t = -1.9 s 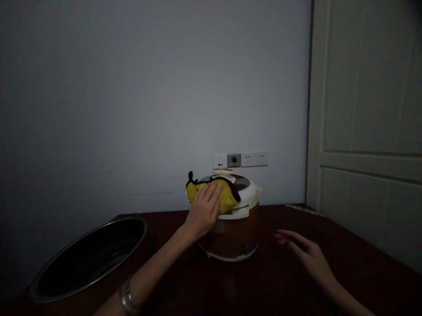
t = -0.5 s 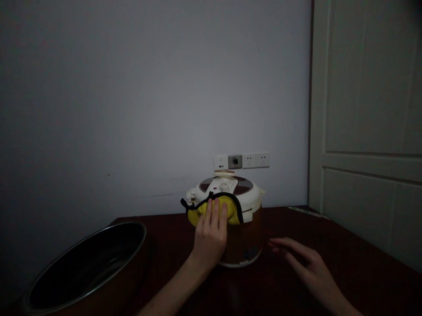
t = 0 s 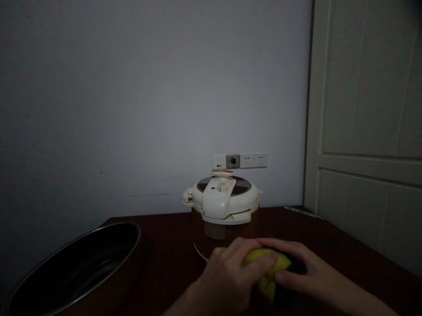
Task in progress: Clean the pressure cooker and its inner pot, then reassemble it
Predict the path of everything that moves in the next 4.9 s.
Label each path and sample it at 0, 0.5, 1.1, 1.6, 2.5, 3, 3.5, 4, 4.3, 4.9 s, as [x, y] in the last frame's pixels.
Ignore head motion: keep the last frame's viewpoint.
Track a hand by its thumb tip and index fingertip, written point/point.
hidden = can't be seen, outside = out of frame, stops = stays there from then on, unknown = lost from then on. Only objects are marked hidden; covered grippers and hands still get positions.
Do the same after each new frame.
yellow cloth with black trim: [269, 266] [245, 252] [261, 218] [257, 219] [257, 222] [260, 222] [258, 221] [254, 250] [245, 260] [239, 268]
left hand: [261, 275]/[277, 257] [238, 247]/[243, 248] [186, 194]/[190, 199] [183, 193]/[187, 198] [192, 196]/[195, 203] [193, 197]/[196, 204] [202, 209]/[201, 220] [202, 216]/[202, 227] [203, 216]/[203, 226] [203, 218]/[202, 230]
right hand: [275, 274]/[258, 241] [249, 262]/[242, 232] [271, 228]/[254, 208] [259, 227]/[246, 214] [259, 231]/[243, 218] [262, 230]/[246, 215] [261, 232]/[250, 215] [249, 263]/[257, 240] [254, 272]/[238, 267] [242, 279]/[233, 277]

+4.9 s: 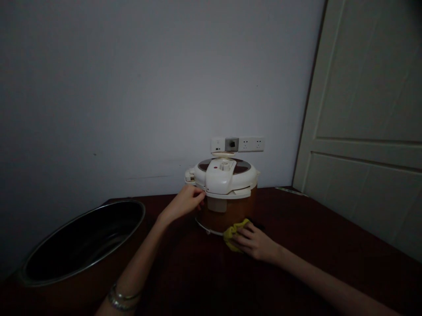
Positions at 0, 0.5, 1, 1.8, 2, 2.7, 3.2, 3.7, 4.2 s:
yellow cloth with black trim: [236, 235] [229, 250] [217, 266] [194, 222] [198, 229] [201, 237] [204, 243] [193, 229] [228, 259]
left hand: [206, 194]/[205, 205] [202, 220]/[204, 218] [219, 293]/[222, 256] [195, 226]/[197, 221] [201, 235]/[202, 231] unknown
right hand: [239, 243]/[231, 242] [240, 261]/[225, 257] [231, 270]/[219, 261] [240, 263]/[230, 254] [240, 266]/[230, 258] [242, 267]/[232, 260] [241, 267]/[230, 260] [243, 268]/[231, 263] [245, 267]/[236, 268]

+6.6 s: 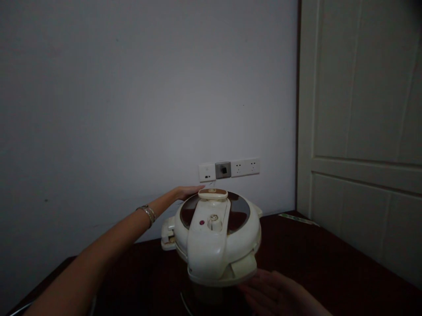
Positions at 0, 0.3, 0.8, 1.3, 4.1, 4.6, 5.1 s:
pressure cooker with white lid: [216, 255] [217, 257] [218, 251] [217, 252] [213, 267] [209, 301] [211, 299]
left hand: [206, 189]/[210, 198] [207, 189]/[210, 199] [205, 190]/[206, 199] [199, 197]/[199, 203] unknown

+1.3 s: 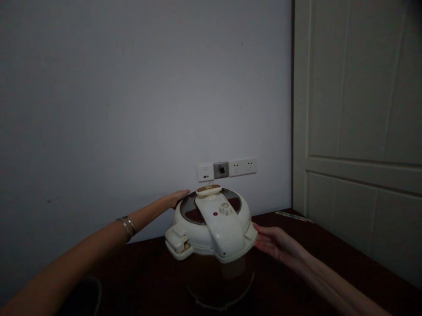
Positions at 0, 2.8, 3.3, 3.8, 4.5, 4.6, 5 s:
yellow cloth with black trim: hidden hidden hidden outside outside outside [262, 289]
pressure cooker with white lid: [214, 246] [207, 256] [204, 279] [208, 289] stops
right hand: [251, 226]/[249, 228] [245, 278]/[222, 275] [259, 297]/[240, 296] outside outside outside [255, 271]/[250, 267]

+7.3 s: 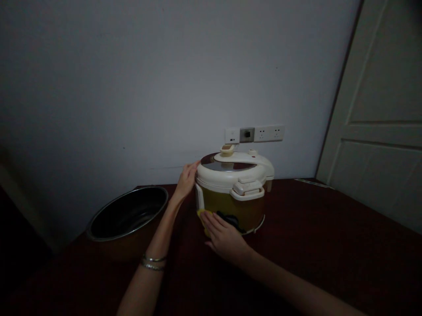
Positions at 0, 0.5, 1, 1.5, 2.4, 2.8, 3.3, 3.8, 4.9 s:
yellow cloth with black trim: [212, 222] [207, 213] [216, 223] [222, 214] [248, 224] [220, 220] [249, 230] [219, 217] [254, 215]
right hand: [205, 240]/[202, 220] [202, 224]/[197, 216] [213, 237]/[205, 230] [225, 228]/[214, 222] [256, 236]/[242, 234] [224, 236]/[212, 230] [258, 244]/[243, 242] [220, 234]/[210, 226] [261, 230]/[247, 228]

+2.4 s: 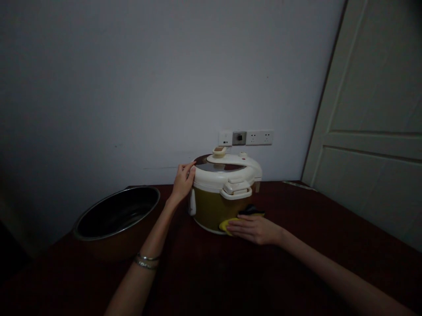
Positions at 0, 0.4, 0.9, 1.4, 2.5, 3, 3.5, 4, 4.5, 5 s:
yellow cloth with black trim: [237, 223] [211, 220] [238, 229] [210, 216] [243, 214] [255, 221] [232, 212] [204, 202] [209, 169] [222, 182]
left hand: [193, 168]/[196, 163] [192, 168]/[196, 163] [192, 169]/[196, 163] [192, 169]/[195, 163] [193, 168]/[196, 163] [193, 168]/[196, 162] [193, 168]/[196, 162] [181, 165]/[181, 160] [176, 168]/[178, 166] [179, 170]/[180, 168]
right hand: [244, 235]/[231, 233] [214, 234]/[203, 229] [246, 242]/[232, 240] [210, 233]/[201, 226] [249, 228]/[236, 226] [255, 205]/[252, 203] unknown

